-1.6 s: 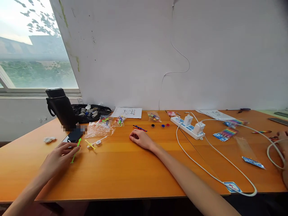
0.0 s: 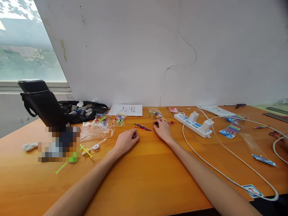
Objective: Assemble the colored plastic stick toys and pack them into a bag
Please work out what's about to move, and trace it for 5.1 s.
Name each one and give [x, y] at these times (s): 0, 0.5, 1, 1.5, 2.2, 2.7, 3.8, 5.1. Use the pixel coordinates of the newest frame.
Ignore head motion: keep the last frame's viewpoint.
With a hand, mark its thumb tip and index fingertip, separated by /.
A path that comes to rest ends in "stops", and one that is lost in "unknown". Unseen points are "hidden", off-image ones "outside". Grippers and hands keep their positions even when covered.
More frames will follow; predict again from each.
black round plastic base: [157, 124] [155, 122] [137, 129] [137, 132] [137, 132] [138, 131] [138, 132] [136, 128]
black plastic arrow stick: [142, 127] [142, 127] hidden hidden hidden hidden hidden [137, 123]
left hand: [138, 135]/[136, 138] [138, 135]/[139, 135] [138, 131]/[139, 129] [139, 132]/[140, 130] [140, 132]/[140, 131] [140, 133]/[140, 130] [140, 133]/[141, 131] [137, 129]/[137, 126]
right hand: [156, 125]/[154, 124] [154, 123]/[151, 122] [142, 131]/[138, 128] [144, 129]/[141, 128] [143, 126]/[143, 127] [142, 127]/[142, 128] stops

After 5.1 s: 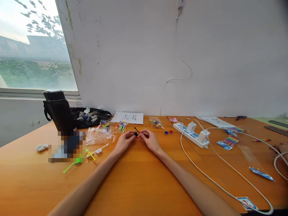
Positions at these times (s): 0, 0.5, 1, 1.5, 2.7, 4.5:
black round plastic base: [135, 135] [135, 136] [136, 135] hidden [136, 135] [90, 144]
black plastic arrow stick: [137, 131] [135, 135] [135, 133] [136, 134] [135, 132] [91, 143]
left hand: [137, 136]/[137, 133] [138, 138]/[139, 134] [136, 134]/[139, 133] [138, 135]/[141, 137] [136, 132]/[138, 133] [94, 144]/[94, 142]
right hand: [140, 134]/[140, 133] [138, 137]/[138, 137] [137, 135]/[137, 132] [137, 136]/[133, 135] [137, 137]/[134, 136] [140, 137]/[138, 137]

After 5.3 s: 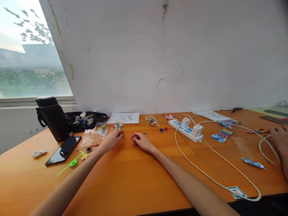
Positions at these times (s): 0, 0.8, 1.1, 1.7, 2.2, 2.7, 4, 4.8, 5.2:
blue round plastic base: [161, 130] hidden hidden [132, 134] [128, 137] [128, 136] [128, 136] stops
blue plastic arrow stick: [139, 133] [139, 133] [139, 133] [139, 133] [139, 133] [144, 131] [129, 135] stops
left hand: [123, 136]/[124, 140] [128, 140]/[130, 142] [127, 141]/[130, 142] [130, 138]/[133, 135] [131, 139]/[133, 137] [131, 139]/[132, 138] [132, 137]/[134, 133] [133, 137]/[134, 135] [132, 135]/[135, 133]
right hand: [133, 138]/[131, 140] [155, 131]/[153, 130] [157, 129]/[157, 128] [133, 136]/[134, 134] [142, 132]/[139, 133] [145, 132]/[145, 132] [131, 135]/[131, 135] [131, 136]/[131, 135] [131, 135]/[133, 130]

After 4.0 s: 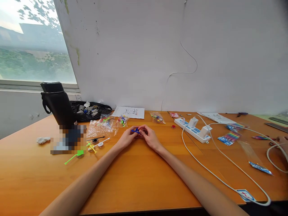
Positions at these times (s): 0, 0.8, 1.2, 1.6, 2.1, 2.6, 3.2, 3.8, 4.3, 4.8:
blue round plastic base: [137, 131] [137, 131] [138, 129] hidden hidden hidden [136, 128] [110, 141] [86, 157] hidden
blue plastic arrow stick: [137, 130] [137, 130] [137, 129] [137, 130] [139, 131] [137, 129] [134, 129] [107, 142] [84, 156] [87, 155]
left hand: [140, 133]/[141, 129] [141, 133]/[142, 131] [141, 131]/[142, 128] [141, 131]/[145, 132] [142, 132]/[145, 134] [141, 129]/[144, 132] [136, 125]/[138, 127] [113, 138]/[113, 138] [94, 149]/[88, 151] [112, 134]/[109, 137]
right hand: [139, 131]/[138, 131] [139, 132]/[139, 131] [139, 131]/[141, 126] [138, 133]/[136, 131] [139, 133]/[138, 134] [139, 132]/[137, 131] [136, 139]/[137, 142] stops

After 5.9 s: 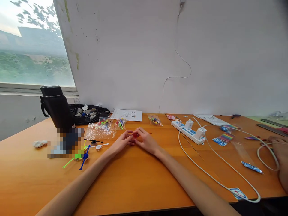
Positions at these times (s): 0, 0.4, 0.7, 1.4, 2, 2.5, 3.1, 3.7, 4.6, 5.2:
red round plastic base: [135, 135] [133, 136] [132, 130] [135, 132] [135, 132] [135, 132] [136, 131] hidden hidden hidden
red plastic arrow stick: [148, 134] [144, 134] [143, 135] [141, 129] [136, 131] stops
left hand: [135, 136]/[135, 134] [133, 135]/[133, 134] [133, 131]/[134, 131] [137, 133]/[137, 131] [138, 135]/[138, 129] [139, 134]/[138, 132] [137, 131]/[139, 131] [137, 130]/[140, 131] [139, 132]/[140, 134] [139, 132]/[140, 136]
right hand: [136, 138]/[133, 135] [146, 133]/[146, 134] [145, 133]/[145, 134] [142, 128]/[141, 132] [138, 133]/[138, 133] [138, 132]/[138, 132] [138, 131]/[137, 131] [137, 133]/[134, 131] [136, 134]/[134, 134] [136, 135]/[135, 136]

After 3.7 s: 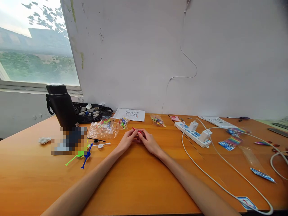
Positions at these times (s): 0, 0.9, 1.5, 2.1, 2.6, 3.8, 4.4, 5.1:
red round plastic base: hidden hidden hidden hidden [139, 131] [131, 136] [96, 152] [97, 153]
red plastic arrow stick: [137, 130] [137, 131] [137, 132] [137, 132] [138, 130] [133, 137] [98, 152] [96, 152]
left hand: [139, 131]/[142, 132] [141, 133]/[142, 135] [141, 133]/[142, 137] [141, 133]/[142, 136] [140, 131]/[142, 131] [135, 139]/[136, 138] [103, 153]/[101, 153] [136, 135]/[134, 139]
right hand: [139, 133]/[136, 131] [138, 135]/[135, 134] [138, 135]/[136, 136] [138, 135]/[135, 134] [139, 133]/[137, 129] [148, 126]/[143, 128] [145, 128]/[141, 130] [147, 130]/[144, 131]

